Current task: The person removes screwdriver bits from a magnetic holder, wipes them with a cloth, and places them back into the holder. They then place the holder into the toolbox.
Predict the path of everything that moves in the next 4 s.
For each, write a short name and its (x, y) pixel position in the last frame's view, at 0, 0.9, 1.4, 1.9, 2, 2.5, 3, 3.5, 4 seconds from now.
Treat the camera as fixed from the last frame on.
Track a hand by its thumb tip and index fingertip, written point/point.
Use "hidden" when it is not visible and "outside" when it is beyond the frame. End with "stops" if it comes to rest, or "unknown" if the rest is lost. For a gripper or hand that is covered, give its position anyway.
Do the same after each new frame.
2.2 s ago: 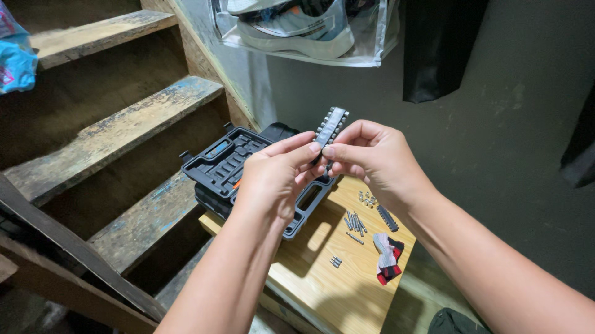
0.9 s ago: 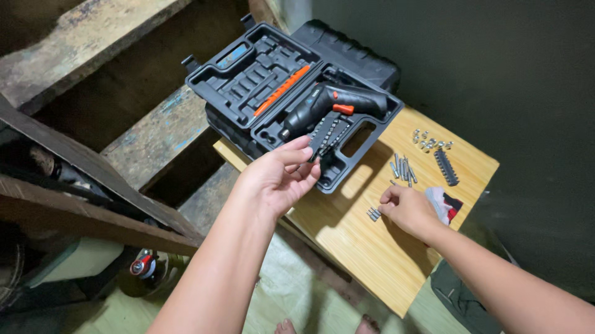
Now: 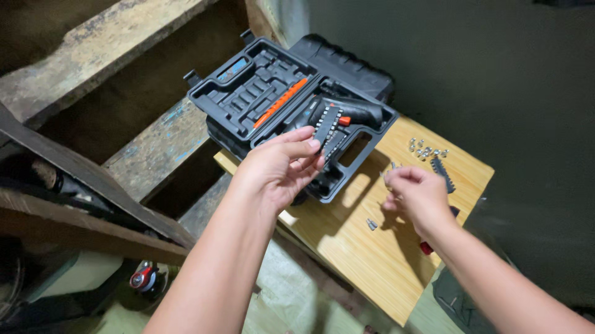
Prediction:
gray double-sided bit holder: (325, 128) (414, 107) (441, 103) (434, 100) (416, 103) (330, 146) (316, 152) (337, 137) (413, 122)
short silver screwdriver bit: (382, 175) (413, 141) hidden hidden hidden hidden hidden hidden hidden
short silver screwdriver bit: (373, 224) (373, 224) (373, 224) (373, 224) (373, 224) (373, 224) (375, 225) (388, 189) (429, 155)
left hand: (315, 143)/(313, 129) (394, 133)/(389, 104) (409, 134)/(404, 99) (404, 130)/(398, 97) (392, 134)/(388, 106) (321, 157)/(319, 145) (301, 162)/(301, 151) (329, 154)/(323, 140) (403, 142)/(393, 122)
right hand: (388, 177)/(385, 178) (425, 140)/(429, 140) (442, 141)/(453, 134) (446, 133)/(445, 129) (443, 138)/(440, 133) (395, 217)/(396, 220) (381, 226)/(383, 224) (392, 196)/(396, 197) (435, 162)/(440, 161)

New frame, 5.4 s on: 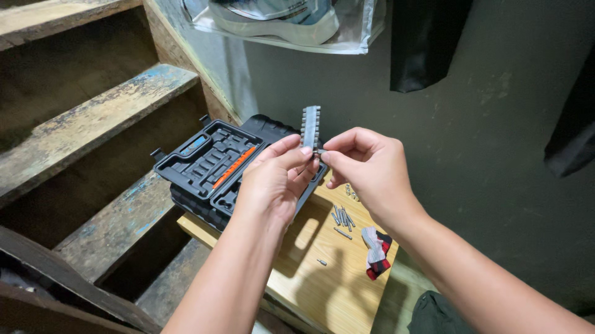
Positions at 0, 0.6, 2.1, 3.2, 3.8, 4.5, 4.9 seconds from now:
gray double-sided bit holder: (311, 130) (314, 132) (289, 163) (246, 199) (304, 146) (284, 143) (286, 137)
short silver screwdriver bit: (322, 263) (322, 263) (322, 263) (323, 227) (311, 172) (286, 179) (289, 178)
left hand: (307, 148)/(298, 137) (309, 154)/(304, 139) (281, 176)/(277, 166) (239, 215)/(236, 204) (294, 155)/(290, 147) (276, 156)/(269, 145) (276, 159)/(272, 145)
right hand: (325, 153)/(324, 151) (330, 151)/(327, 152) (329, 201)/(331, 202) (327, 230)/(332, 230) (320, 169)/(318, 169) (296, 171)/(292, 169) (299, 167)/(297, 163)

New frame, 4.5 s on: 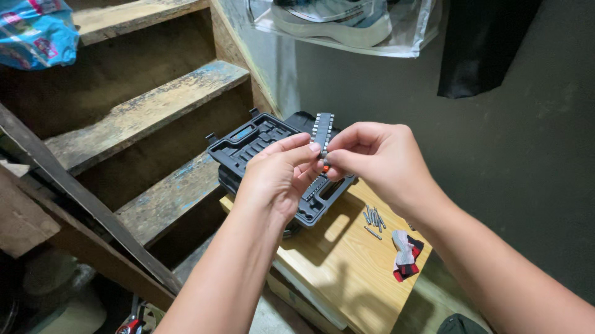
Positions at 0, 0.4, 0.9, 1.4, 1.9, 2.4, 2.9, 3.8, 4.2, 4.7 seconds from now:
gray double-sided bit holder: (323, 134) (326, 127) (333, 114) (339, 114) (335, 148) (332, 175) (310, 179) (304, 187) (306, 185) (310, 180)
left hand: (315, 144)/(309, 135) (316, 145)/(311, 135) (319, 136)/(316, 126) (325, 134)/(321, 126) (317, 161)/(318, 146) (281, 200)/(275, 189) (254, 204)/(242, 194) (260, 196)/(248, 187) (261, 196)/(249, 188) (307, 196)/(296, 182)
right hand: (333, 155)/(329, 153) (336, 151)/(334, 149) (339, 140)/(338, 139) (342, 142)/(343, 139) (357, 131)/(351, 132) (349, 166)/(350, 163) (319, 167)/(321, 165) (306, 191)/(302, 185) (310, 190)/(309, 182) (393, 205)/(395, 204)

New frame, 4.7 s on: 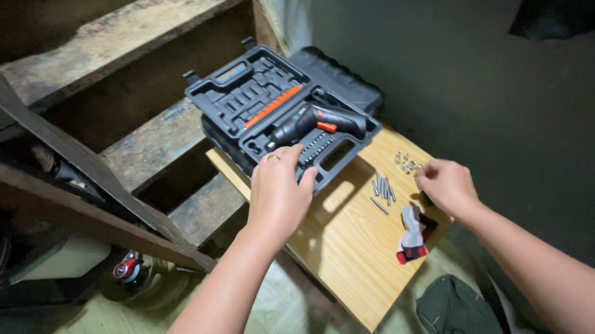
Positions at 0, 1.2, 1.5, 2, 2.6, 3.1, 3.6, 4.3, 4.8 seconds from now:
dark single-row bit holder: (425, 195) (396, 169) (359, 159) (334, 160) (364, 163) (327, 142) (297, 146) (336, 159) (336, 159)
gray, red and black cloth: (414, 234) (414, 234) (414, 233) (396, 196) (396, 180) (361, 165) (309, 164) (376, 181) (371, 175)
left hand: (313, 170)/(299, 148) (396, 175)/(390, 159) (345, 169)/(343, 160) (312, 170)/(313, 156) (351, 166)/(339, 123) (334, 152)/(316, 92) (310, 146)/(300, 101) (320, 158)/(313, 105) (320, 156)/(314, 105)
right hand: (420, 178)/(422, 175) (421, 163)/(405, 165) (414, 206)/(417, 202) (407, 185)/(404, 175) (397, 141)/(392, 131) (380, 129)/(368, 111) (326, 159)/(318, 138) (390, 132)/(381, 110) (374, 127)/(360, 108)

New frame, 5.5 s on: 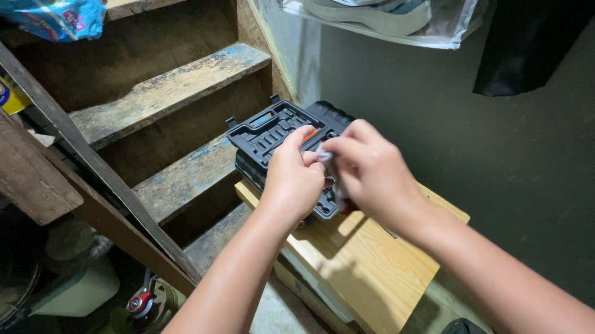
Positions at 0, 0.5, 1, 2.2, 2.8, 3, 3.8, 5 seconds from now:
dark single-row bit holder: (343, 160) (337, 159) (342, 154) hidden (356, 145) (360, 144) (373, 143) hidden
gray, red and black cloth: (334, 174) (354, 168) (368, 162) (351, 153) (382, 149) (352, 153) (403, 155) (357, 150)
left hand: (322, 163)/(316, 127) (329, 162)/(323, 130) (330, 159)/(328, 131) (346, 160)/(357, 154) (350, 159)/(359, 147) (347, 149)/(357, 140) (360, 148)/(368, 138) (355, 155)/(363, 146)
right hand: (344, 163)/(331, 152) (362, 152)/(350, 141) (371, 141)/(360, 129) (361, 146)/(351, 132) (386, 126)/(377, 114) (361, 147)/(354, 135) (406, 131)/(402, 118) (367, 162)/(364, 151)

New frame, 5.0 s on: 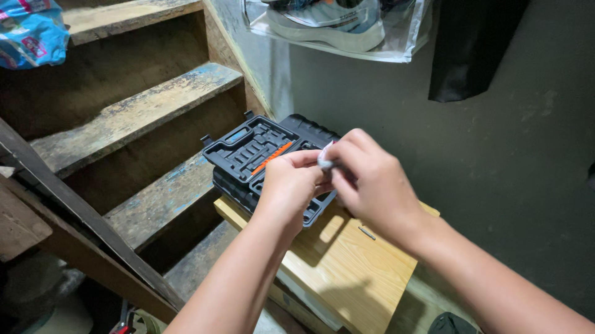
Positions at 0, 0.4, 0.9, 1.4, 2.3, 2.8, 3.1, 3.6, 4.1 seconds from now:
gray, red and black cloth: (327, 159) (333, 166) (336, 170) (333, 178) (349, 196) (386, 174) (337, 194) (354, 184) (340, 188)
left hand: (328, 163)/(335, 154) (337, 169)/(342, 160) (338, 180)/(345, 169) (336, 184)/(344, 172) (334, 188)/(339, 178) (324, 178)/(328, 171) (335, 179)/(340, 169) (335, 174)/(340, 164) (337, 173)/(345, 166)
right hand: (338, 169)/(334, 159) (342, 170)/(337, 158) (344, 175)/(340, 167) (344, 181)/(340, 173) (355, 179)/(351, 171) (389, 151)/(387, 144) (343, 175)/(339, 165) (362, 165)/(357, 157) (346, 171)/(342, 164)

